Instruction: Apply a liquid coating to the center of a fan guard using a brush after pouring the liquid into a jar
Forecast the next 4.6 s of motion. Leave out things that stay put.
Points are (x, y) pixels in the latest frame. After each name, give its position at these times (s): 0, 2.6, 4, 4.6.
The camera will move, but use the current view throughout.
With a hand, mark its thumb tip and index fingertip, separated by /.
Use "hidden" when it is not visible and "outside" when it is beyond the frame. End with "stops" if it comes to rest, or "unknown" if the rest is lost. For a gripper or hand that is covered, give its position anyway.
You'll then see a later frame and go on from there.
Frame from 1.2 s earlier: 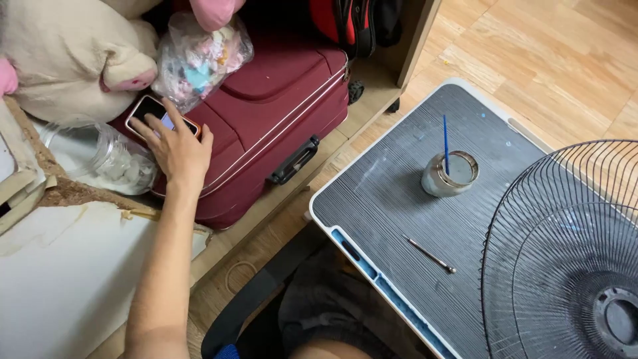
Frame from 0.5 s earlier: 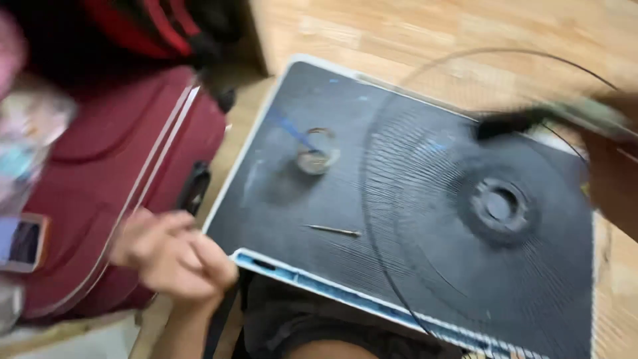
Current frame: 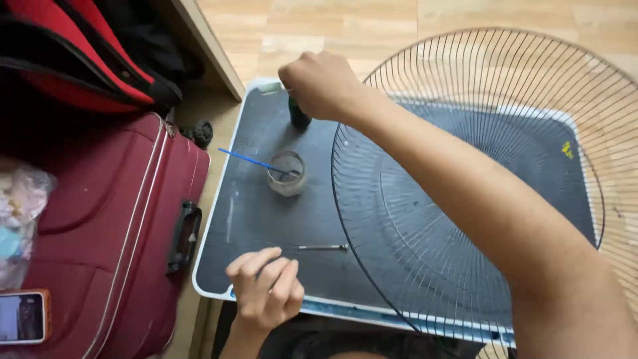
small glass jar: (286, 174) (286, 174) (277, 195) (417, 234)
blue paintbrush: (255, 163) (255, 163) (259, 192) (363, 214)
dark bottle with green nozzle: (299, 110) (315, 122) stops
flat white tool: (271, 88) (351, 144) stops
black wire fan guard: (488, 199) (488, 199) (488, 199) (473, 226)
left hand: (291, 274)/(298, 265) (289, 263)/(278, 258) (303, 218)/(278, 160) (436, 283)/(430, 197)
right hand: (305, 83)/(300, 82) outside outside outside

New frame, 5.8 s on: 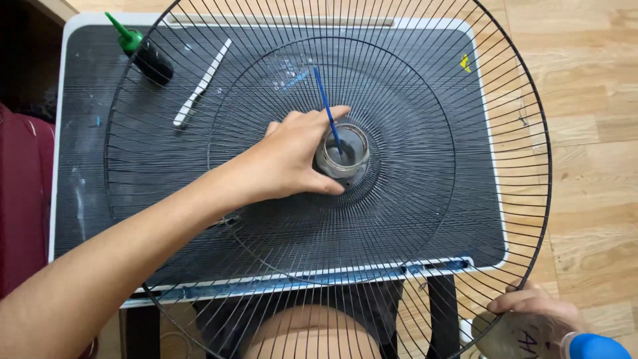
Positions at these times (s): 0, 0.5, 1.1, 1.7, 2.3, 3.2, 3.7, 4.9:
blue paintbrush: (328, 112) (325, 89) stops
clear plastic bottle: (528, 335) (502, 288) (463, 216) (431, 169) (418, 170) (408, 163) (405, 159) (423, 157)
blue bottle cap: (596, 348) hidden hidden (409, 137) (377, 153) (315, 141) (315, 141) (384, 125)
left hand: (341, 193)/(344, 117) (266, 183)/(276, 153) (408, 174)/(422, 159) (429, 155)/(376, 127) (372, 165)/(379, 123) (316, 161)/(333, 125) (315, 162)/(331, 127) (410, 130)/(363, 126)

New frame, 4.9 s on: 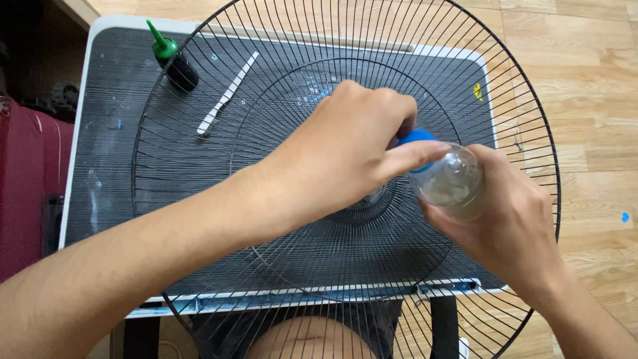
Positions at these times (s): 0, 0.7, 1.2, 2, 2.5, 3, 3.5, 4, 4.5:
small glass jar: (366, 178) (366, 178) (366, 178) (364, 165) (216, 93) outside outside outside (1, 239)
blue paintbrush: (356, 113) (356, 113) (356, 113) (353, 131) (130, 46) outside outside outside outside
clear plastic bottle: (449, 179) (513, 302) outside (490, 297) (505, 291) stops
blue bottle cap: (417, 148) outside outside (505, 286) (516, 287) stops
left hand: (450, 156)/(400, 148) (598, 318)/(588, 314) (459, 271)/(490, 215) (366, 200)/(370, 132) (264, 157)/(227, 46) outside outside outside (36, 219)/outside
right hand: (429, 202)/(469, 151) (516, 350)/(468, 300) outside (506, 286)/(500, 281) (564, 284)/(556, 276) (259, 275)/(235, 243) (141, 236)/(179, 226) (118, 276)/(123, 282) (495, 90)/(500, 84)

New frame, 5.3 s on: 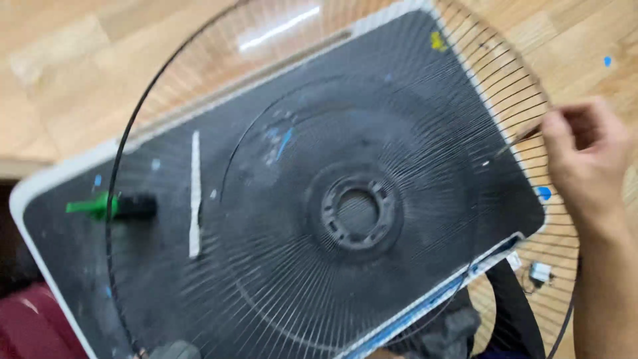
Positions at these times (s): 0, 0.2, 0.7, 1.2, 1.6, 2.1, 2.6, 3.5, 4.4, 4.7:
small glass jar: (171, 352) (170, 358) outside outside (340, 181) (338, 178) (336, 159) (289, 145) (274, 141) (279, 142)
blue paintbrush: outside outside outside (194, 292) (299, 144) (407, 194) (397, 161) (387, 123) (384, 157) (374, 209)
small metal screwdriver: (512, 143) (502, 126) (429, 143) (369, 157) stops
left hand: (108, 334)/(125, 295) (130, 344)/(108, 305) outside outside (365, 224)/(330, 147) (349, 204)/(350, 146) (330, 168)/(346, 140) (300, 183)/(282, 114) (287, 184)/(267, 109) (291, 186)/(271, 108)
right hand: (543, 111)/(544, 122) (534, 95)/(528, 103) (372, 141)/(379, 132) (432, 156)/(422, 140) (382, 186)/(376, 95) (359, 193)/(330, 170) (369, 170)/(362, 161) (413, 102)/(401, 113) (375, 156)/(368, 161) (380, 202)/(366, 199)

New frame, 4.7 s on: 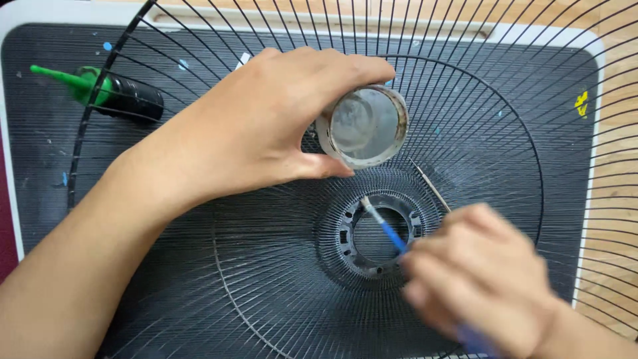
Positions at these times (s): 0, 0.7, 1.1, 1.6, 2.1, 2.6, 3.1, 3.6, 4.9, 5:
blue paintbrush: (414, 257) (421, 289) (454, 261) (439, 306) (442, 306) (441, 315) (429, 308) (425, 320) (447, 300) (451, 289)
right hand: (426, 255)/(411, 241) (386, 264)/(384, 251) (397, 250)/(384, 244) (386, 286)/(380, 281) (385, 289)/(382, 285) (381, 293)/(374, 285) (382, 293)/(373, 281) (396, 307)/(379, 300) (389, 289)/(373, 271) (398, 280)/(386, 268)

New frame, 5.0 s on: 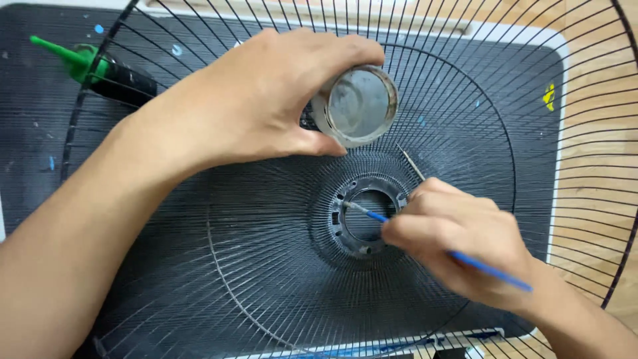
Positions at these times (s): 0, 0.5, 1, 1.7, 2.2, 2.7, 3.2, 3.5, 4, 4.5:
small glass jar: (356, 106) (360, 119) (368, 132) (354, 121) (356, 115) stops
blue paintbrush: (439, 246) (530, 228) (448, 188) (459, 183) (495, 186) (436, 242) (434, 266) (432, 243) (428, 269) (455, 272)
left hand: (333, 159)/(373, 63) (335, 157)/(388, 78) (353, 150)/(401, 103) (330, 166)/(375, 87) (334, 168)/(377, 77) (332, 166)/(375, 75) (333, 162)/(375, 75) (335, 166)/(375, 79) (332, 164)/(372, 78) (336, 165)/(378, 75)
right hand: (391, 243)/(380, 232) (520, 241)/(494, 225) (444, 200)/(433, 181) (486, 173)/(466, 181) (508, 182)/(487, 182) (440, 264)/(433, 249) (440, 287)/(429, 275) (438, 269)/(428, 253) (433, 294)/(422, 278) (449, 285)/(448, 286)

